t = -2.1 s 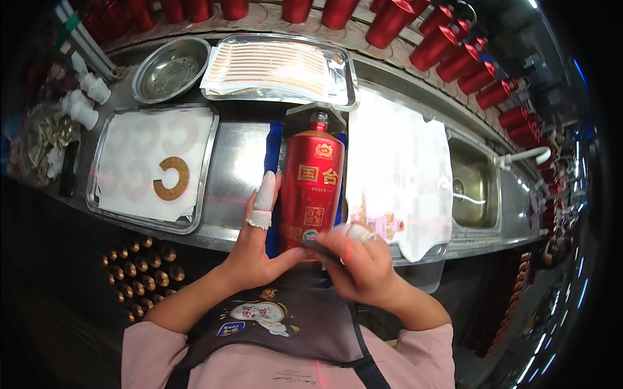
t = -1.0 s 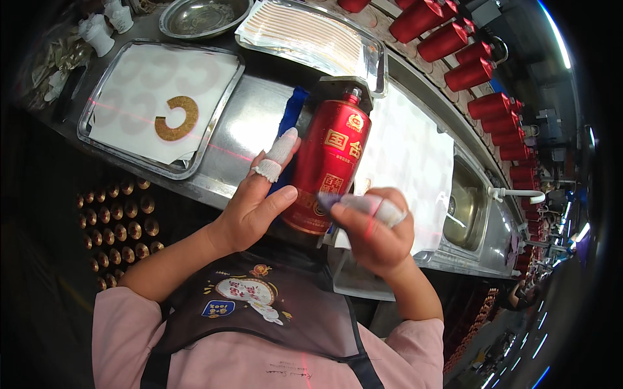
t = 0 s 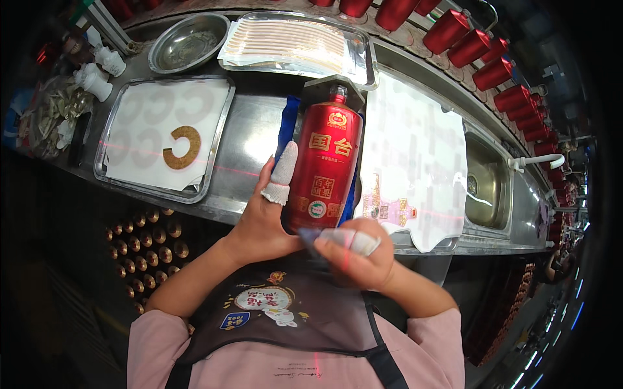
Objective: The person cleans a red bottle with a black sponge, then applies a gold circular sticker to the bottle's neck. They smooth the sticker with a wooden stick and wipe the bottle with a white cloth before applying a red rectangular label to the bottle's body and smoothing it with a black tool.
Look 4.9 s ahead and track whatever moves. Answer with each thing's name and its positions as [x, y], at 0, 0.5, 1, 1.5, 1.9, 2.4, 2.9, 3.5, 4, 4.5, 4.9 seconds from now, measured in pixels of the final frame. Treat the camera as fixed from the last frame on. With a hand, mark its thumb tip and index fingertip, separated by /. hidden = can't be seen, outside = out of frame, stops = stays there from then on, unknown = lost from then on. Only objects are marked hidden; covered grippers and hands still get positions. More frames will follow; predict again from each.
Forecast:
black scraper tool: [311, 241] [336, 237] [328, 229] [365, 215] [362, 222] [346, 233] [364, 222] [340, 234] [324, 246] [371, 144] [384, 150]
left hand: [320, 232]/[300, 147] [317, 227]/[289, 138] [313, 233]/[295, 152] [308, 226]/[296, 142] [308, 225]/[305, 147] [312, 228]/[304, 159] [316, 224]/[311, 170] [323, 226]/[327, 173] [322, 224]/[325, 173] [320, 228]/[307, 164] [301, 226]/[290, 161]
right hand: [325, 248]/[318, 246] [324, 235]/[338, 232] [319, 229]/[330, 225] [354, 205]/[360, 212] [355, 209]/[363, 210] [332, 230]/[347, 226] [349, 212]/[363, 209] [332, 225]/[344, 217] [324, 250]/[325, 247] [364, 150]/[376, 144] [367, 168]/[380, 163]

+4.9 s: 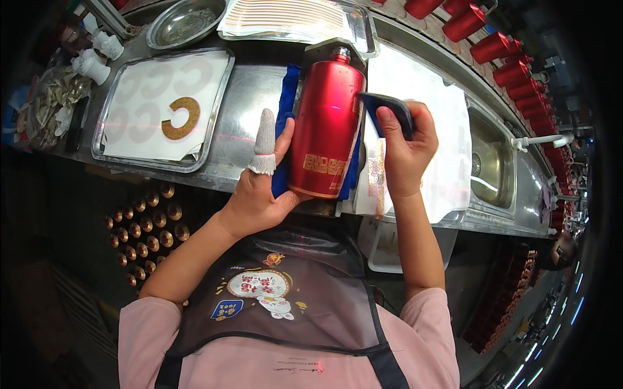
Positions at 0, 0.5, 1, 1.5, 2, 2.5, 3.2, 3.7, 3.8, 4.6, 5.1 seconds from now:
black scraper tool: [387, 111] [317, 212] [378, 74] [324, 179] [334, 185] [369, 173] [371, 196] [374, 186] [372, 179] [348, 200] [357, 184]
left hand: [304, 193]/[292, 121] [315, 193]/[298, 118] [317, 199]/[290, 118] [307, 194]/[293, 120] [316, 199]/[300, 120] [307, 191]/[290, 116] [317, 200]/[308, 125] [318, 194]/[291, 120] [317, 198]/[293, 124] [315, 189]/[312, 129] [300, 193]/[291, 122]
right hand: [372, 129]/[385, 124] [334, 191]/[334, 179] [366, 84]/[375, 76] [333, 185]/[337, 186] [328, 193]/[339, 187] [361, 170]/[368, 170] [354, 197]/[368, 194] [363, 187]/[375, 183] [357, 180]/[370, 174] [341, 207]/[350, 197] [344, 177]/[358, 170]

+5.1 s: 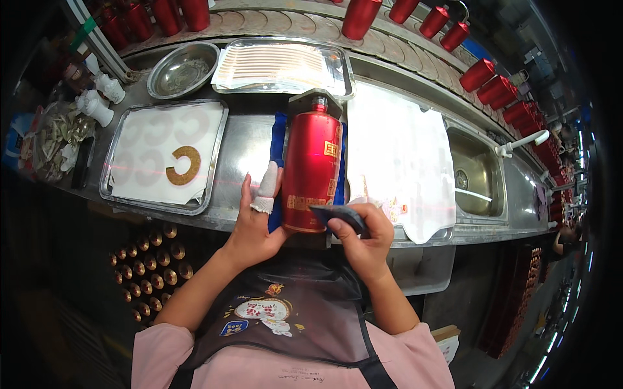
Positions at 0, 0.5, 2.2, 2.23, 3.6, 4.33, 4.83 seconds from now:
red bottle with gold lettering: [312, 168] [309, 168] [148, 331] [156, 332] hidden hidden hidden
black scraper tool: [340, 218] [367, 143] hidden hidden hidden [208, 177] hidden
plain red bottle: hidden hidden hidden hidden [216, 3] [216, 3] [241, 11]
left hand: [295, 230]/[281, 168] [305, 233]/[285, 166] [150, 331]/[144, 333] [157, 330]/[152, 333] [107, 222]/[99, 213] outside outside
right hand: [329, 213]/[340, 206] [360, 146]/[363, 150] [242, 255]/[225, 207] [241, 255]/[226, 207] outside/[150, 380] [194, 167]/[195, 153] [291, 106]/[285, 97]

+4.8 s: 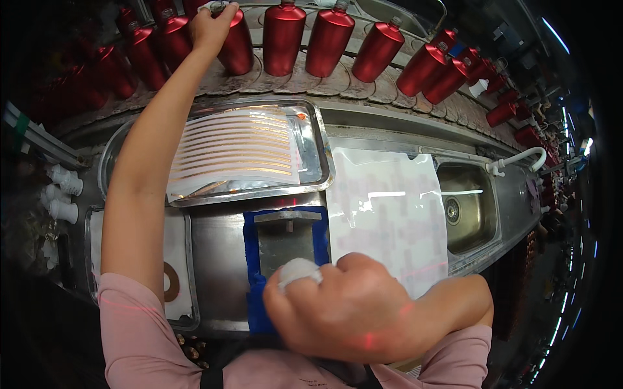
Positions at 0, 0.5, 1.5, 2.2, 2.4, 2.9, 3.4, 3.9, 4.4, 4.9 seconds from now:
black scraper tool: hidden hidden [365, 339] [288, 351] [290, 341] [276, 329] hidden hidden hidden [135, 384]
plain red bottle: [234, 44] [183, 152] [138, 271] [105, 279] stops
gold C-shaped sticker: [170, 282] [170, 282] [170, 282] [138, 242] [118, 231] [102, 220] [98, 217] [88, 212] [82, 245] [132, 303]
left hand: [235, 4]/[222, 7] [122, 117]/[139, 112] [163, 304]/[141, 235] [114, 255]/[94, 230] [98, 234]/[81, 221] [85, 218]/[76, 210] [85, 217]/[77, 212] [74, 213]/[70, 207] [62, 248]/[52, 225] [77, 319]/[57, 273]
right hand: [301, 305]/[293, 291] [267, 271]/[284, 192] [365, 294]/[355, 267] [283, 300]/[267, 272] [284, 294]/[271, 267] [272, 285]/[260, 264] [241, 307]/[227, 287] [224, 322]/[210, 305] [96, 320]/[101, 301] [113, 342]/[104, 310]

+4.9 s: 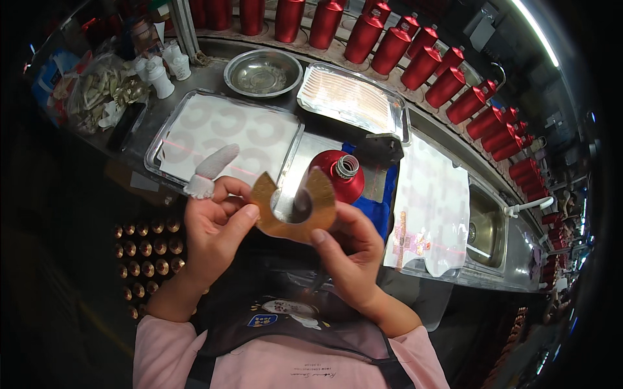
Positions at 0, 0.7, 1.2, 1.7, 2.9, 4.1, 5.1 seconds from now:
black scraper tool: [319, 279] [372, 220] [349, 241] [347, 239] [348, 245] stops
plain red bottle: [334, 179] [334, 179] [328, 184] [327, 182] [328, 185] [329, 188] [334, 195]
gold C-shaped sticker: [293, 209] [341, 185] [337, 186] [337, 180] [338, 182] [339, 186] [341, 193]
left hand: [251, 210]/[235, 156] [306, 189]/[294, 152] [320, 199]/[315, 152] [321, 186]/[317, 151] [323, 196]/[317, 154] [323, 195]/[319, 157] [337, 238]/[314, 172]
right hand: [313, 236]/[319, 204] [369, 181]/[380, 147] [343, 200]/[375, 156] [347, 195]/[375, 154] [347, 196]/[370, 154] [345, 199]/[370, 158] [348, 201]/[372, 162]

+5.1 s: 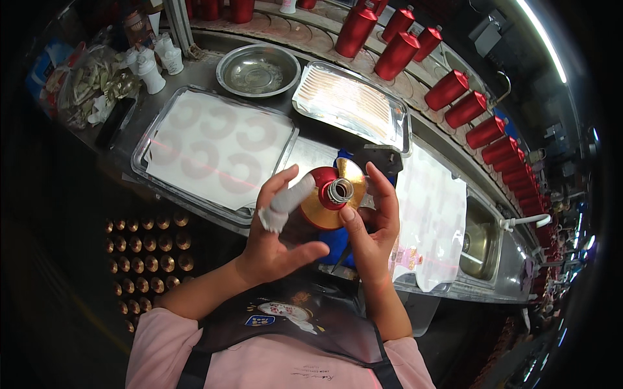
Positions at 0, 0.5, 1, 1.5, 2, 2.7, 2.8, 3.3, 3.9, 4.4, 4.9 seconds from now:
black scraper tool: [344, 257] [341, 250] [329, 232] [310, 217] [339, 236] [336, 240] [337, 239] [335, 248] stops
plain red bottle: [326, 199] [323, 191] [308, 177] [277, 170] [312, 185] [306, 190] [305, 188] [310, 190] stops
gold C-shaped sticker: [334, 197] [333, 190] [317, 172] [283, 167] [316, 182] [308, 189] [307, 187] [310, 189] stops
left hand: [328, 246]/[305, 174] [306, 203]/[306, 169] [313, 229]/[293, 176] [284, 210]/[260, 155] [319, 220]/[315, 148] [308, 229]/[311, 158] [307, 229]/[311, 160] [303, 205]/[315, 157] [307, 204]/[317, 167] stops
right hand: [341, 207]/[368, 166] [341, 199]/[368, 158] [331, 176]/[348, 144] [303, 159]/[310, 131] [333, 181]/[349, 143] [332, 192]/[349, 150] [332, 194]/[348, 152] [335, 196]/[351, 163] [317, 211]/[334, 179] [324, 201]/[332, 177] [331, 195]/[331, 174]

